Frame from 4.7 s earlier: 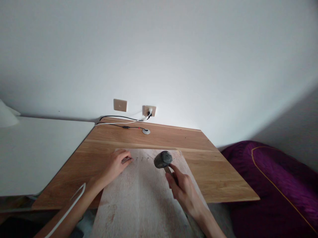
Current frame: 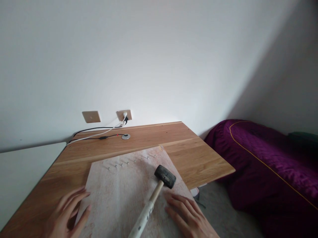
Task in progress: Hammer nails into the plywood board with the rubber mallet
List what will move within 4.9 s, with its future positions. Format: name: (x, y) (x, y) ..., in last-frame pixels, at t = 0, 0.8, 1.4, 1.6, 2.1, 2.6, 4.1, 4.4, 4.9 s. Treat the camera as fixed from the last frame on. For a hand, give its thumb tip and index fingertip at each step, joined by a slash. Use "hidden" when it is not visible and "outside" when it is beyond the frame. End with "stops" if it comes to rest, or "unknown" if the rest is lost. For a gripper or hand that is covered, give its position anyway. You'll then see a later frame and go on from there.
plywood board: (133, 197) (190, 161) (192, 160) (192, 160) (193, 162) (192, 162) (134, 197) stops
left hand: (89, 205)/(90, 196) (166, 171)/(168, 164) (140, 146)/(144, 148) (138, 145)/(144, 147) (138, 132)/(147, 134) (152, 129)/(153, 132) (97, 145)/(107, 149) (109, 161)/(111, 161) (106, 168)/(109, 167)
right hand: (171, 229)/(165, 210) (221, 182)/(216, 170) (163, 171)/(161, 163) (177, 164)/(175, 163) (235, 164)/(240, 163) (239, 170)/(242, 168) unknown

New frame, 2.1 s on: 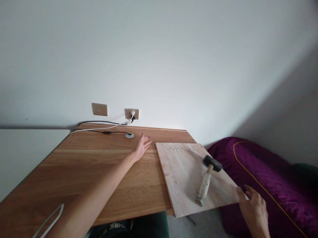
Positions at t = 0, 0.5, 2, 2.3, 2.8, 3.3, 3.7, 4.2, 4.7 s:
plywood board: (193, 173) (191, 174) (129, 199) stops
left hand: (143, 132)/(150, 136) (157, 132)/(157, 135) (102, 138)/(110, 144) (110, 157)/(111, 156) (106, 162)/(109, 162) (106, 162)/(109, 162) (109, 161)/(107, 162) (113, 160)/(107, 164) (115, 159)/(117, 162)
right hand: (237, 185)/(242, 184) (241, 191)/(244, 190) unknown

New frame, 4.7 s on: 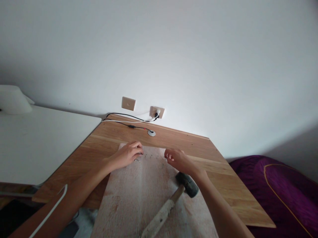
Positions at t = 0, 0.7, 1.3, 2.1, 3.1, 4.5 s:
left hand: (142, 153)/(142, 156) (145, 156)/(147, 154) (148, 155)/(147, 154) (147, 157)/(146, 156) (145, 151)/(146, 150) (127, 180)/(128, 176)
right hand: (170, 159)/(165, 159) (165, 155)/(163, 157) (157, 154)/(160, 157) (160, 155)/(156, 158) (154, 154)/(150, 156) (157, 213)/(150, 195)

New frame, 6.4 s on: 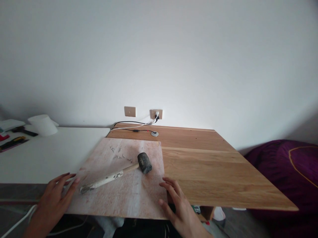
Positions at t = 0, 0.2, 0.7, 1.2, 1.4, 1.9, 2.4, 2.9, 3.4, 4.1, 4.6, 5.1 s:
rubber mallet: (130, 169) (130, 169) (130, 169) (130, 169) (130, 169) (130, 169) (180, 196) (180, 194) (182, 195) (196, 194) stops
plywood board: (123, 173) (123, 173) (143, 181) (162, 192) stops
right hand: (163, 200)/(159, 186) (163, 199)/(159, 186) (186, 197)/(182, 186) (217, 196)/(213, 192) (208, 184)/(203, 182) (201, 197)/(195, 189) (184, 207)/(178, 194) (178, 204)/(174, 189) (177, 198)/(175, 199) (198, 201)/(196, 195) (199, 206)/(204, 208) (196, 202)/(202, 206)

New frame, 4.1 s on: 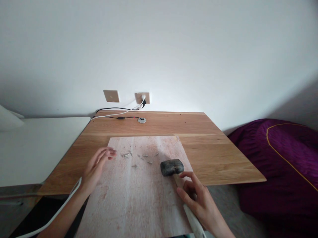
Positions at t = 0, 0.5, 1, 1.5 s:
left hand: (111, 150)/(112, 150) (118, 152)/(116, 151) (124, 162)/(124, 155) (126, 165)/(128, 155)
right hand: (178, 187)/(178, 180) (179, 191)/(184, 193) (177, 188)/(183, 190) (176, 185)/(182, 188)

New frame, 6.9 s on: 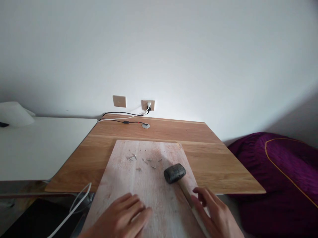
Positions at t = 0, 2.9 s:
left hand: (145, 208)/(152, 207) (133, 174)/(138, 176)

